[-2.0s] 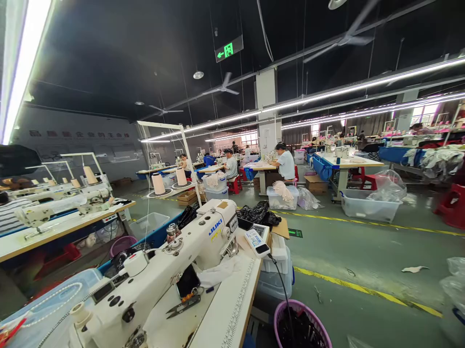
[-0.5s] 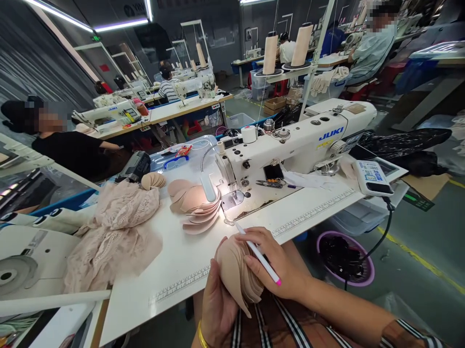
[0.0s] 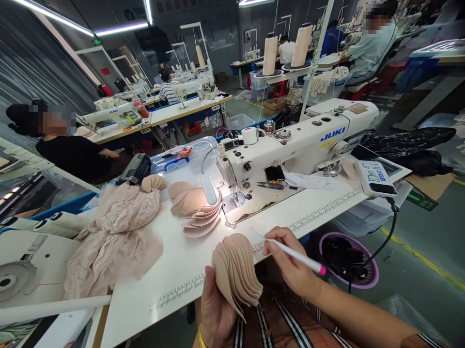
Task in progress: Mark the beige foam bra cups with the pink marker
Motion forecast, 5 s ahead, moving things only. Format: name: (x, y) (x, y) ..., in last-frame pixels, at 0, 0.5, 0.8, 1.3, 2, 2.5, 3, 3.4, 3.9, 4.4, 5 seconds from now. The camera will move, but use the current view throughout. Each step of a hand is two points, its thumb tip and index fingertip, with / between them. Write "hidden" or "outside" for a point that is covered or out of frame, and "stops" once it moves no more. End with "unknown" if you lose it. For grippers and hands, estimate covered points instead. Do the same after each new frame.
white marker with pink end: (294, 254) (279, 239) (277, 269) (277, 255) (278, 238) (271, 236) (273, 235) (273, 238) (273, 240) stops
thick stack of beige foam bra cups: (236, 272) (232, 272) (235, 267) (234, 265) (227, 273) (230, 273) stops
left hand: (205, 262)/(221, 245) (198, 262)/(218, 242) (210, 262)/(226, 242) (199, 284)/(206, 249) (199, 266)/(215, 250) (199, 264)/(214, 246) (202, 263)/(214, 245) (203, 262)/(218, 246) (205, 263)/(218, 246) (205, 263)/(222, 248) (216, 263)/(227, 246)
right hand: (270, 243)/(264, 236) (264, 236)/(261, 242) (254, 263)/(253, 246) unknown

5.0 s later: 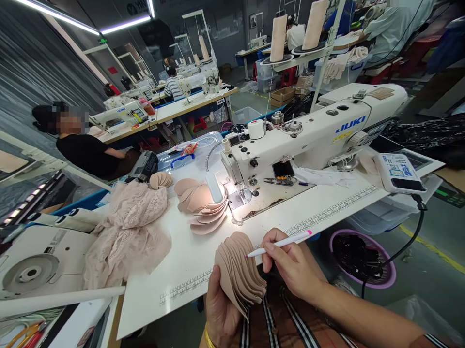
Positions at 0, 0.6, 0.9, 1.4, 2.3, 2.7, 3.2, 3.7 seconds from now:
white marker with pink end: (280, 244) (275, 247) (274, 247) (275, 250) (274, 253) (273, 255) (272, 258) (279, 247)
left hand: (222, 261)/(233, 246) (222, 263)/(228, 249) (222, 262)/(230, 250) (224, 262)/(237, 252) (226, 261)/(240, 253) (226, 261)/(240, 252) (227, 261)/(244, 253) (238, 277)/(218, 238)
right hand: (265, 242)/(264, 253) (260, 246)/(259, 257) (259, 246)/(259, 257) (259, 250)/(258, 261) (256, 255)/(256, 266) (256, 257)/(254, 268) (255, 259)/(254, 270) (259, 245)/(249, 234)

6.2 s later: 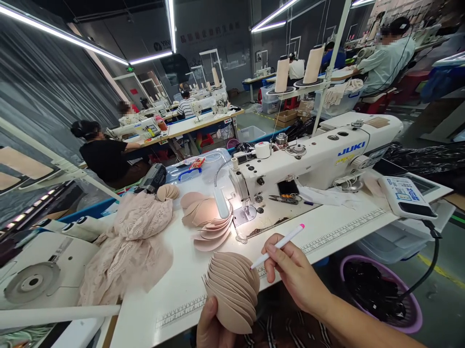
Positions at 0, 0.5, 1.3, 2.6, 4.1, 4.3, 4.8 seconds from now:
white marker with pink end: (278, 246) (273, 246) (272, 245) (277, 262) (279, 260) (276, 265) (278, 259)
right hand: (268, 242)/(265, 256) (262, 243)/(259, 258) (261, 242)/(259, 257) (264, 262)/(259, 278) (268, 259)/(264, 277) (265, 263)/(263, 282) (266, 259)/(262, 275)

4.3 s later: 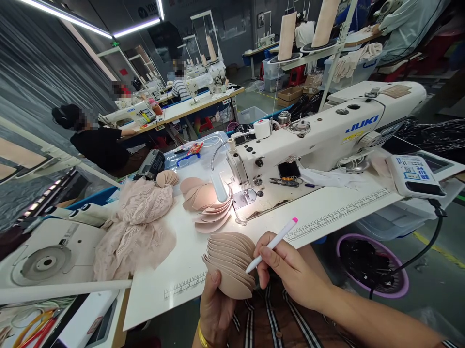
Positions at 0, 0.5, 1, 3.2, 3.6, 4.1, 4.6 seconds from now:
white marker with pink end: (272, 246) (274, 240) (275, 241) (277, 214) (278, 216) (274, 206) (274, 206)
thick stack of beige foam bra cups: (230, 263) (230, 263) (231, 263) (200, 162) (197, 164) stops
left hand: (213, 268)/(218, 245) (214, 267)/(216, 243) (213, 267)/(217, 243) (199, 152)/(195, 150) (191, 229)/(191, 212) (198, 224)/(205, 218) (195, 223)/(204, 226)
right hand: (261, 244)/(260, 261) (261, 240)/(258, 254) (264, 240)/(261, 256) (268, 214)/(263, 222) (279, 211)/(264, 207) (223, 225)/(221, 228) (231, 216)/(230, 222)

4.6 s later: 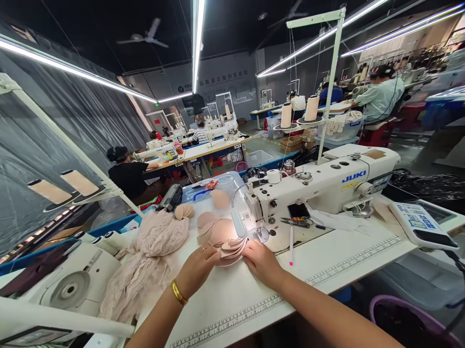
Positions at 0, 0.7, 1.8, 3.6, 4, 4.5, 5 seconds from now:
stack of beige foam bra cups: (231, 250) (236, 249) (229, 256) hidden hidden (242, 268) (258, 261)
left hand: (215, 256)/(223, 260) (234, 242)/(236, 249) (209, 269)/(215, 271) unknown
right hand: (248, 253)/(246, 259) (251, 250)/(248, 255) (248, 241)/(239, 241) unknown

